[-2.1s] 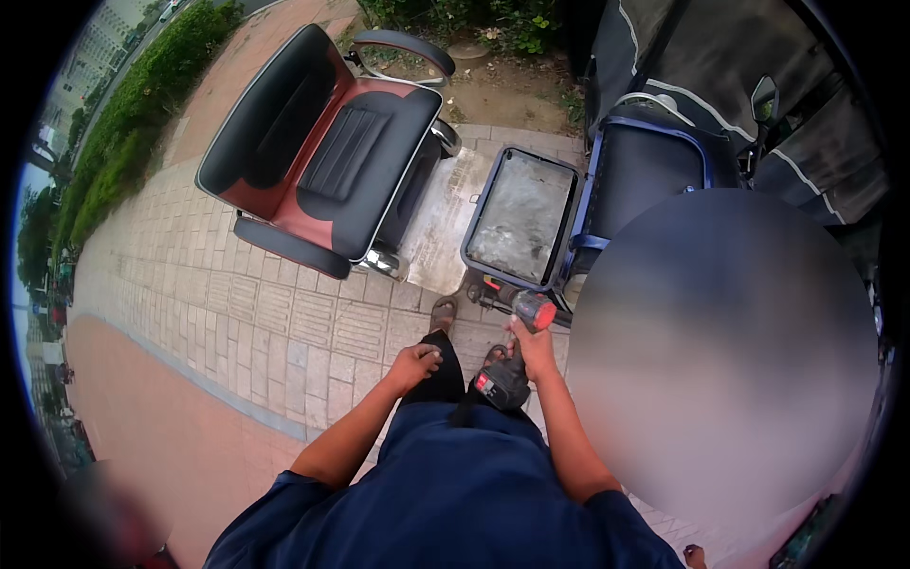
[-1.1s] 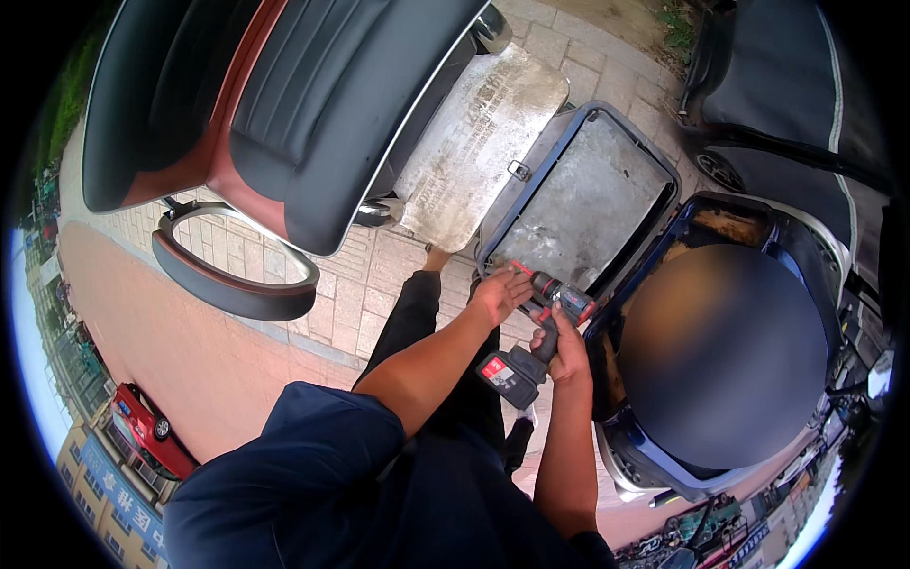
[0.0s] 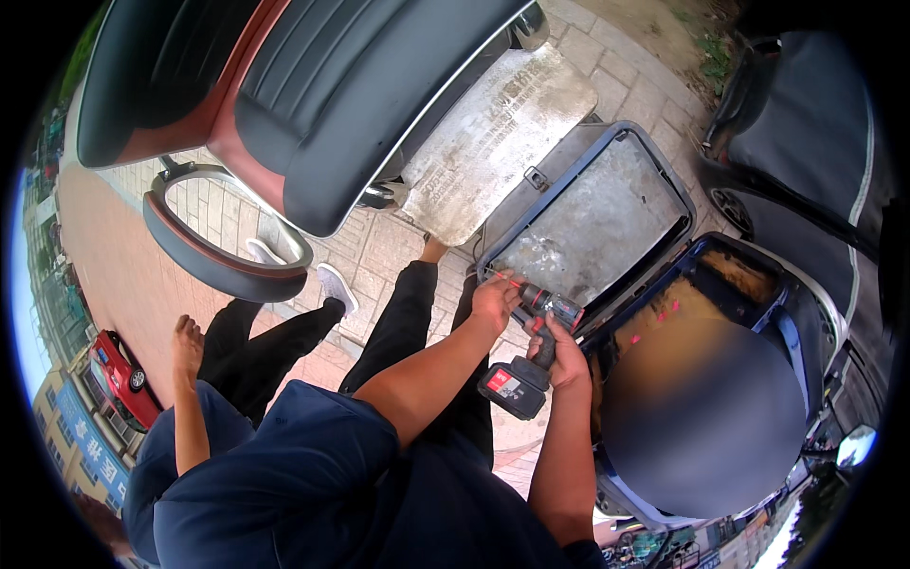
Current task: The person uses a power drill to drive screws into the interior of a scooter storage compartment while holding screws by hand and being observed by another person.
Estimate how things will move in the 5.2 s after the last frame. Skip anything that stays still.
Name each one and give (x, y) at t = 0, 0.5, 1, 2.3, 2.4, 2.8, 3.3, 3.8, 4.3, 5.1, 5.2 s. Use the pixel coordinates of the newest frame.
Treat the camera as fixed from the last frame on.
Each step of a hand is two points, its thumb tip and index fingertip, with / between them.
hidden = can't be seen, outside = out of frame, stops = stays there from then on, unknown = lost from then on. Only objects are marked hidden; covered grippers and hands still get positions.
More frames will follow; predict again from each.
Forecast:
black and red cordless drill: (549, 314) (550, 313) (556, 307) (553, 324) (553, 323) (546, 325) (550, 315) (551, 314) (553, 315) (565, 303) (560, 299)
left hand: (505, 277)/(512, 270) (487, 283)/(485, 264) (486, 277)/(497, 264) (487, 281)/(492, 266) (488, 280)/(493, 265) (487, 277)/(490, 269) (487, 274)/(490, 268) (483, 274)/(490, 267) (476, 268)/(479, 269) (515, 266)/(513, 260) (533, 244)/(534, 239)
right hand: (549, 313)/(542, 320) (547, 312)/(534, 317) (549, 310)/(541, 315) (540, 326)/(539, 325) (540, 324)/(538, 323) (534, 325)/(531, 326) (537, 317)/(535, 318) (537, 317)/(537, 317) (538, 320)/(539, 321) (551, 301)/(548, 302) (548, 299)/(545, 299)

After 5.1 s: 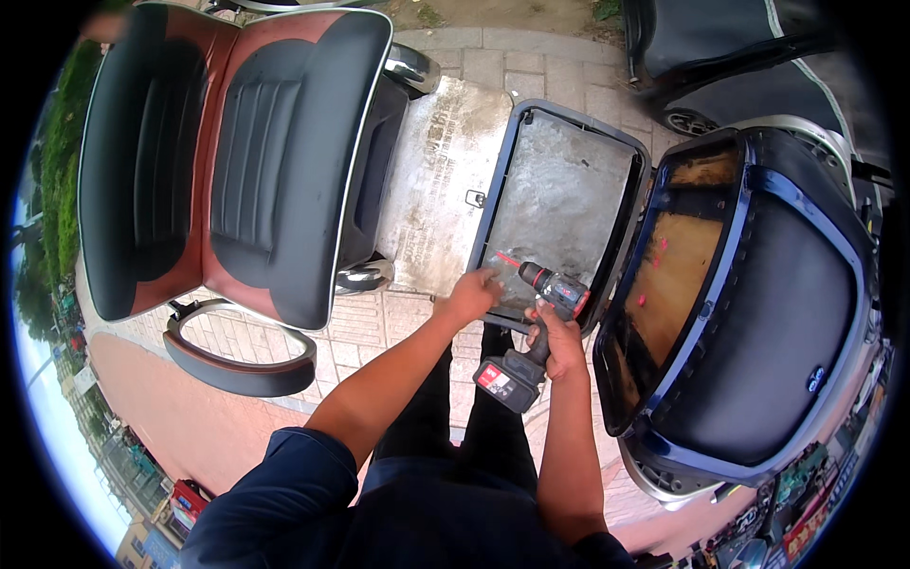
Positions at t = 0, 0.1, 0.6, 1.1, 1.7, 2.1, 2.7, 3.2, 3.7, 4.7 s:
black and red cordless drill: (556, 299) (550, 297) (545, 297) (553, 283) (554, 281) (560, 281) (562, 284) (564, 286) (570, 290) (567, 233)
left hand: (501, 288)/(500, 283) (505, 259)/(508, 254) (502, 253)/(502, 247) (483, 265)/(470, 239) (476, 259)/(462, 240) (477, 260)/(460, 236) (477, 260)/(463, 236) (483, 254)/(489, 243) (489, 259)/(491, 253) (523, 192)/(528, 193)

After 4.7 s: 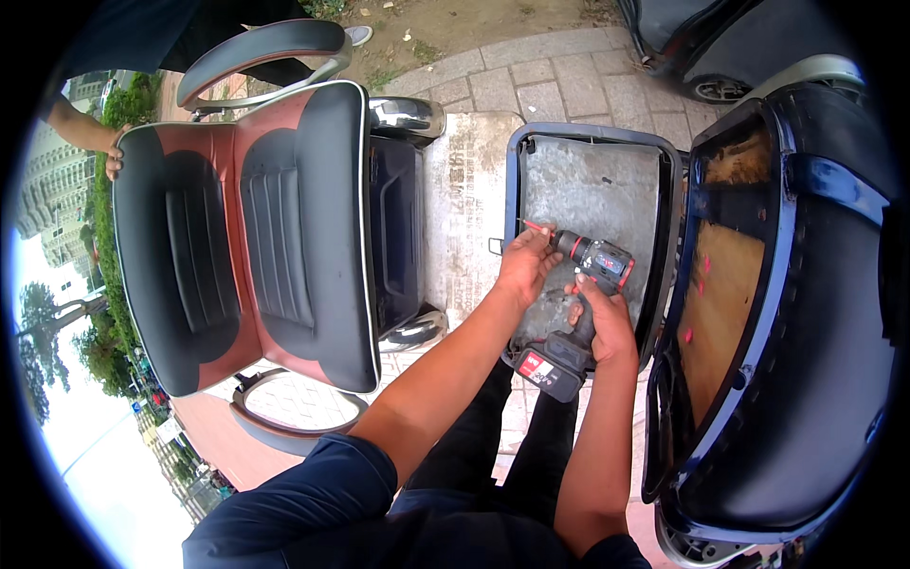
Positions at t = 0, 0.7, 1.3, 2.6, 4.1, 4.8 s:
black and red cordless drill: (597, 267) (602, 256) (604, 253) (611, 248) (617, 250) (629, 257)
left hand: (546, 228)/(553, 226) (550, 225)/(554, 227) (552, 226)/(556, 229) (544, 223)/(551, 222) (527, 213)/(546, 216) (541, 216)/(555, 217)
right hand: (581, 278)/(579, 278) (590, 269)/(588, 270) (593, 269)/(593, 269) (598, 264)/(592, 261) (605, 266)/(599, 264) (611, 275)/(613, 275)

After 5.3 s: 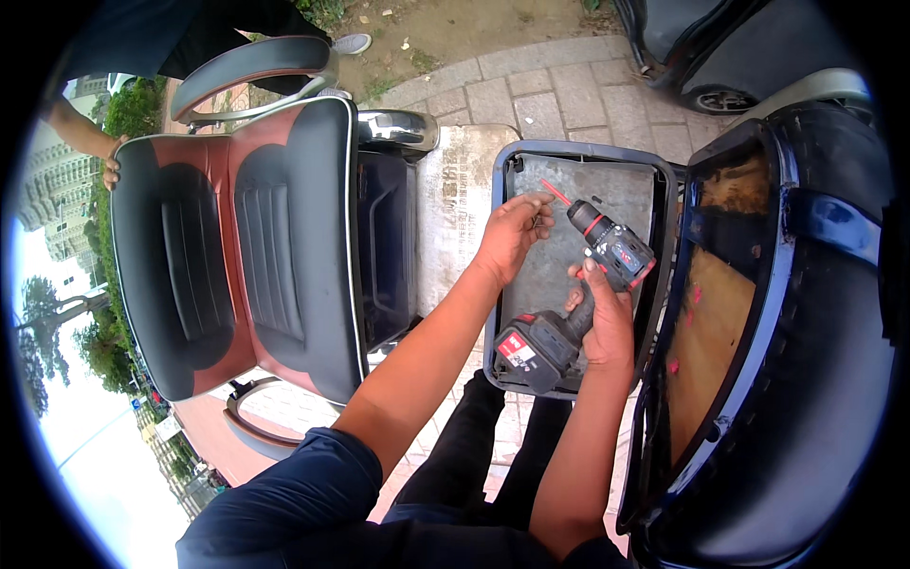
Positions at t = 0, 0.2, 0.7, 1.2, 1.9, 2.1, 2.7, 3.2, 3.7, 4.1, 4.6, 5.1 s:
black and red cordless drill: (611, 256) (585, 236) (582, 226) (581, 227) (584, 223) (588, 222) (590, 222) (590, 221) (586, 232) (574, 238) (566, 241) (564, 239)
left hand: (535, 200)/(549, 201) (533, 181)/(546, 186) (534, 180)/(543, 186) (533, 183)/(542, 191) (480, 160)/(491, 152) (482, 160)/(492, 152) (513, 189)/(498, 164) (510, 185)/(498, 163) stops
right hand: (588, 265)/(589, 259) (568, 239)/(563, 237) (565, 230)/(559, 235) (563, 231)/(557, 233) (568, 232)/(559, 230) (571, 231)/(563, 227) (573, 231)/(563, 228) (573, 231)/(563, 229) (570, 238)/(560, 234) (561, 240)/(551, 239) (559, 239)/(545, 240) (557, 237)/(540, 238)

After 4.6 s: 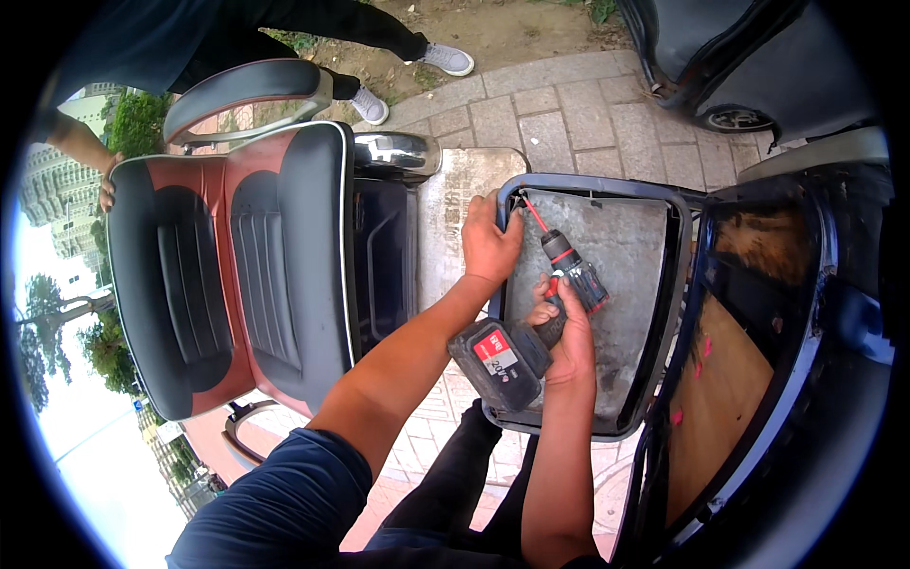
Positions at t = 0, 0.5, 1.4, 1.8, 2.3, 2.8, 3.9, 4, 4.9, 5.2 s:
black and red cordless drill: (572, 282) (569, 280) (563, 282) (551, 290) (551, 290) (550, 287) (559, 294) (560, 296) (610, 321) (606, 308)
left hand: (517, 213)/(503, 200) (516, 214)/(499, 194) (516, 214)/(499, 194) (517, 213)/(502, 196) (522, 213)/(502, 195) (522, 214)/(500, 197) (518, 213)/(500, 196) (520, 214)/(501, 194) (528, 209)/(528, 207) (568, 218)/(574, 222)
right hand: (564, 279)/(549, 279) (561, 278)/(544, 278) (559, 279)/(542, 278) (535, 274)/(527, 278) (535, 274)/(525, 276) (547, 282)/(531, 282) (551, 293)/(532, 286) (553, 294)/(535, 287) (602, 318)/(588, 307) (603, 304)/(587, 293)

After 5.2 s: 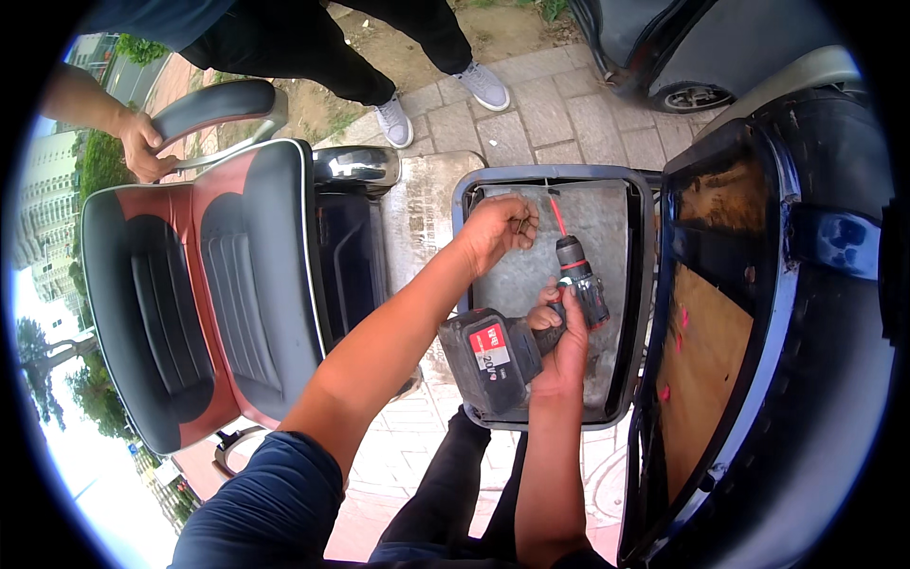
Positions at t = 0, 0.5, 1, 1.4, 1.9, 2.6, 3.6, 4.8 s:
black and red cordless drill: (576, 294) (568, 290) (568, 288) (567, 288) (568, 290) hidden (567, 294) (561, 431)
left hand: (528, 209)/(534, 213) (555, 204)/(553, 214) (553, 200)/(555, 207) (549, 200)/(555, 207) (551, 200)/(554, 206) (550, 199)/(555, 206) (557, 187)/(559, 203) (538, 182)/(538, 199)

